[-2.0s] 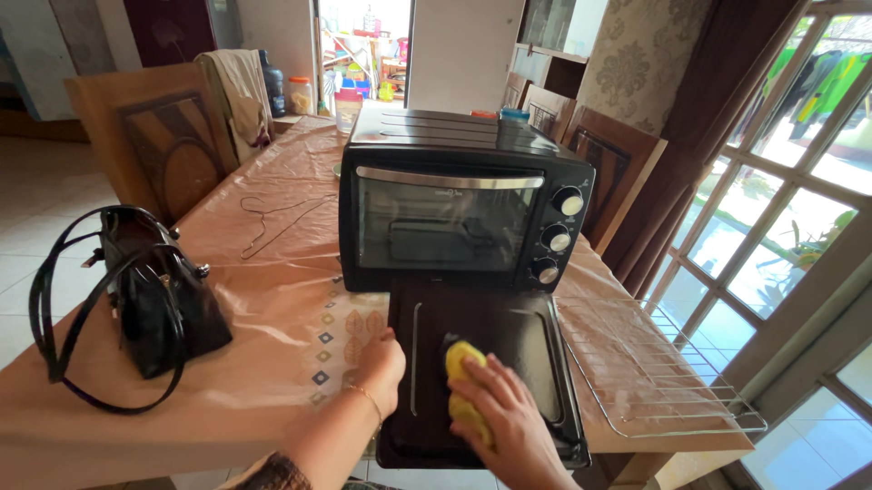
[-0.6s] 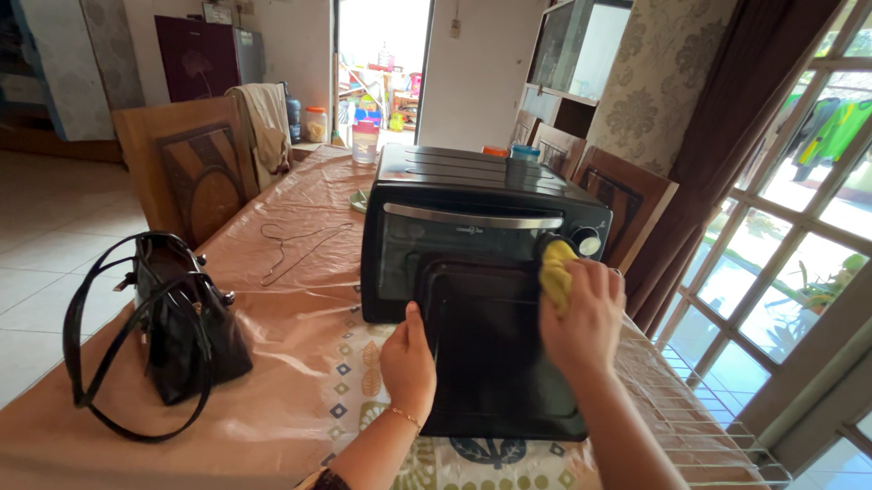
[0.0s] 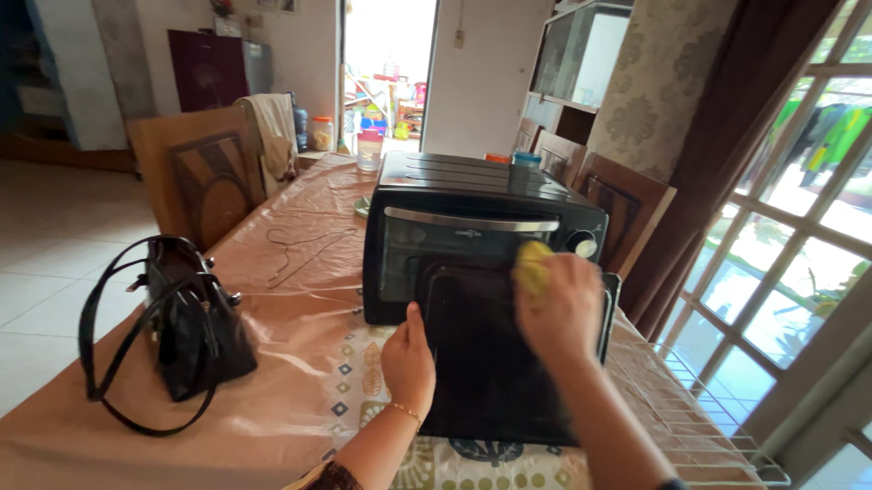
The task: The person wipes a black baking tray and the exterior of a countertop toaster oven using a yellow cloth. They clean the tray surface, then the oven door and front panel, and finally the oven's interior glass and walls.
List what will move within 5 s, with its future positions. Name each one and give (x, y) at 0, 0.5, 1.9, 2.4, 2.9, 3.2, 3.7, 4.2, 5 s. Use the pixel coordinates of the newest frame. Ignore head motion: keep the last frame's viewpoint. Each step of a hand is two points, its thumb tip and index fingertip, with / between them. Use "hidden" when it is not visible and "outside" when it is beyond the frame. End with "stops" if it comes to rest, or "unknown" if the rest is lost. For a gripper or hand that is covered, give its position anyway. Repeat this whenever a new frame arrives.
black baking tray: (507, 354) (517, 356) (503, 318) (480, 319) (488, 329) (477, 329) (487, 327) (488, 332) (481, 304)
yellow cloth with black trim: (533, 269) (464, 273) (465, 220) (542, 243) (453, 247) (540, 249) (464, 248) (605, 293) (480, 226)
left hand: (412, 307)/(429, 346) (414, 307)/(424, 345) (438, 232)/(442, 265) (405, 247)/(396, 297) (397, 254)/(395, 302) (401, 253)/(396, 303) (399, 255)/(398, 304) (403, 260)/(398, 307) (434, 233)/(427, 266)
right hand: (524, 279)/(546, 266) (456, 277)/(476, 255) (438, 231)/(472, 209) (526, 238)/(546, 227) (443, 239)/(452, 223) (530, 234)/(542, 233) (451, 243)/(467, 233) (602, 266)/(592, 280) (455, 224)/(473, 202)

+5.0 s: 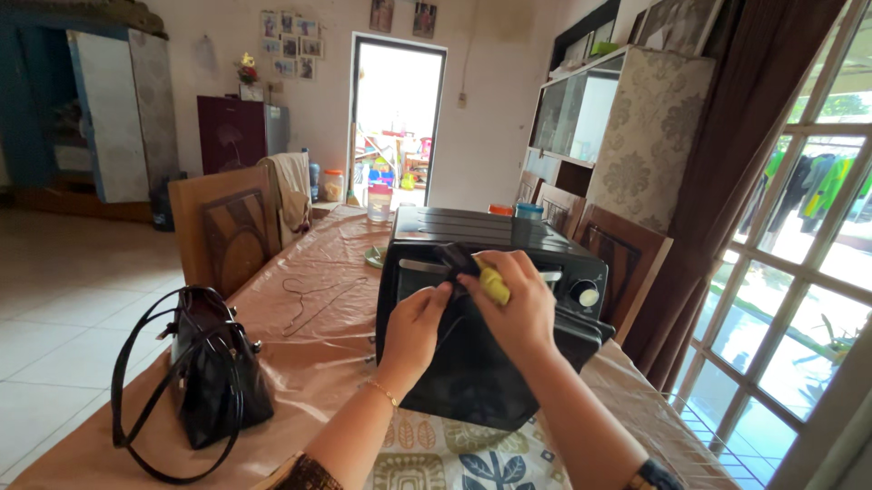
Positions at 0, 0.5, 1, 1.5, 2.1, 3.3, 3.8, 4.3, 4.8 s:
black baking tray: (490, 354) (460, 368) (463, 370) (469, 373) (473, 376) (476, 378) (478, 382) (485, 381) (508, 353)
yellow cloth with black trim: (489, 280) (479, 324) (449, 317) (422, 316) (545, 325) (495, 311) (478, 316) (601, 333) (475, 261)
left hand: (446, 286)/(440, 316) (389, 318)/(403, 338) (392, 316)/(390, 354) (391, 318)/(403, 343) (393, 313)/(390, 355) (399, 315)/(401, 359) (400, 314)/(396, 357) (396, 322)/(408, 354) (452, 284)/(450, 279)
right hand: (466, 279)/(482, 259) (470, 327)/(474, 307) (446, 326)/(451, 304) (414, 328)/(429, 303) (535, 321)/(544, 309) (486, 320)/(495, 298) (473, 326)/(484, 305) (582, 309)/(593, 316) (463, 273)/(483, 248)

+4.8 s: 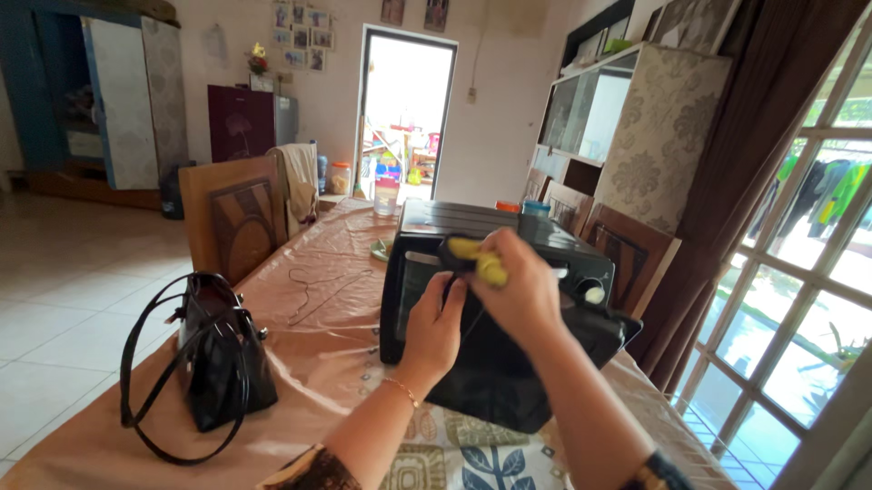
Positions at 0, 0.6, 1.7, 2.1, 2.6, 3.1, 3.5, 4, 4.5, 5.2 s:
black baking tray: (511, 354) (500, 368) (498, 374) (511, 359) (575, 376) (621, 374) (733, 467) outside (684, 482) (682, 468)
yellow cloth with black trim: (481, 261) (495, 310) (516, 324) (554, 313) (511, 369) (633, 413) (809, 470) outside outside (728, 424)
left hand: (457, 284)/(456, 279) (432, 296)/(428, 335) (433, 297)/(440, 334) (407, 298)/(432, 310) (456, 297)/(477, 308) (489, 305)/(504, 350) (667, 467)/(604, 443) outside outside (612, 482)/(636, 477)
right hand: (469, 273)/(490, 249) (492, 320)/(502, 299) (496, 338)/(521, 320) (518, 327)/(552, 295) (507, 395)/(507, 347) (590, 405)/(643, 387) outside/(828, 465) outside outside (699, 414)/(719, 407)

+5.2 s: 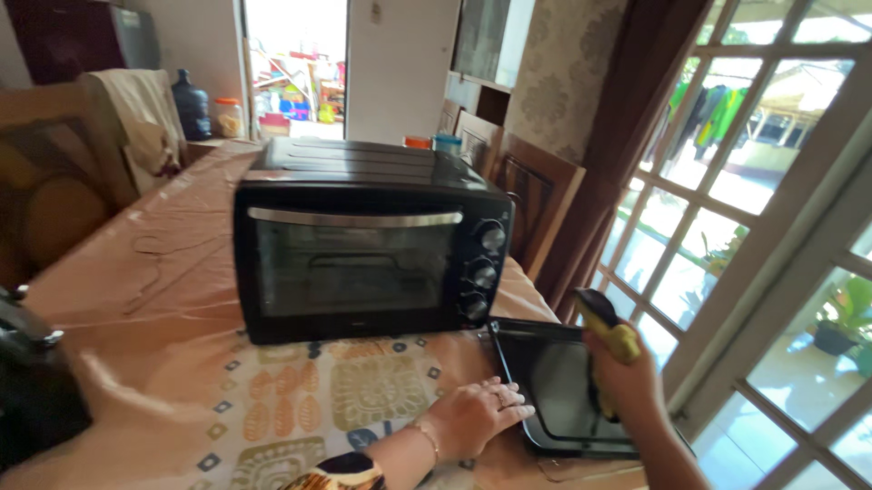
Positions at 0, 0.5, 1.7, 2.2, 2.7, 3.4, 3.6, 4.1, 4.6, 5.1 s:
yellow cloth with black trim: (613, 340) (376, 253) (414, 419) (397, 345) (380, 341) (376, 333) (376, 316) (356, 398) (319, 343) (288, 366)
glass toaster oven door: (354, 267) (350, 270) (360, 412) (374, 410) (375, 409) (372, 410) (369, 408) (380, 406) stops
left hand: (504, 421)/(527, 411) (328, 326)/(344, 309) (276, 392)/(270, 398) (269, 373)/(260, 354) (264, 374)/(260, 355) (264, 375)/(259, 354) (259, 374)/(257, 355) (258, 373)/(259, 359) (256, 371)/(257, 361) (254, 367)/(257, 360)
right hand: (586, 336)/(605, 324) (378, 268)/(384, 209) (400, 450)/(422, 375) (388, 365)/(395, 329) (380, 366)/(381, 333) (376, 362)/(378, 329) (372, 339)/(376, 309) (363, 440)/(357, 397) (319, 372)/(319, 339) (293, 406)/(287, 376)

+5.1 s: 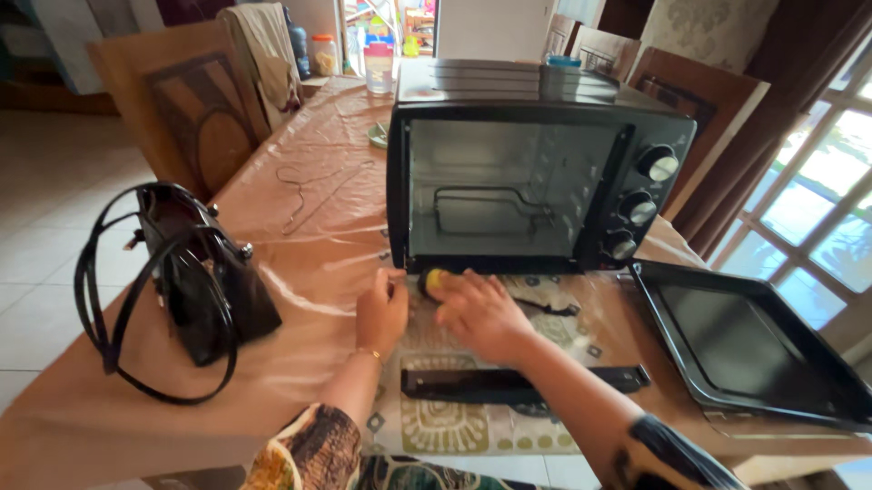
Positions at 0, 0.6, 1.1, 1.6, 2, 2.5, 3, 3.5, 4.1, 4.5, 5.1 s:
yellow cloth with black trim: (437, 284) (421, 283) (417, 246) (415, 344) (433, 308) (423, 252) (422, 331) (438, 286) (531, 249) (561, 266) (544, 249)
left hand: (401, 283)/(402, 278) (396, 271)/(395, 272) (394, 266)/(392, 269) (367, 264)/(385, 267) (370, 263)/(389, 269) (365, 263)/(389, 267) (396, 273)/(389, 271) (403, 286)/(395, 272) (401, 286)/(398, 273) (403, 286)/(401, 274) (403, 285)/(406, 274)
right hand: (445, 322)/(436, 294) (427, 317)/(422, 280) (412, 275)/(418, 244) (434, 381)/(414, 349) (441, 345)/(433, 309) (417, 280)/(419, 249) (430, 376)/(417, 335) (443, 320)/(437, 285) (530, 259)/(529, 239) (564, 289)/(563, 265) (545, 269)/(544, 243)

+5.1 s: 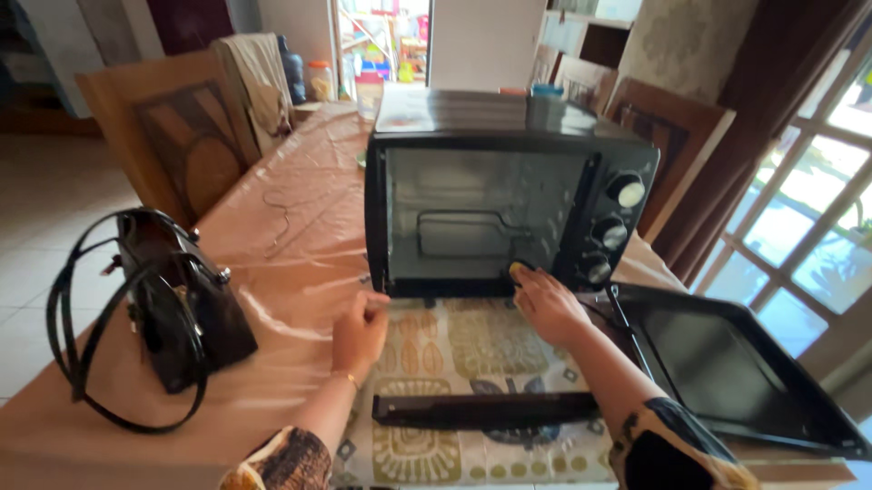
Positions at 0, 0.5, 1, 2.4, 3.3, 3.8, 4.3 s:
yellow cloth with black trim: (519, 275) (525, 307) (518, 312) (441, 315) (428, 340) (401, 315) (397, 272)
right hand: (519, 295)/(520, 269) (525, 338)/(527, 308) (523, 344)/(522, 307) (450, 348)/(444, 310) (435, 380)/(428, 340) (403, 350)/(402, 312) (389, 305)/(398, 265)

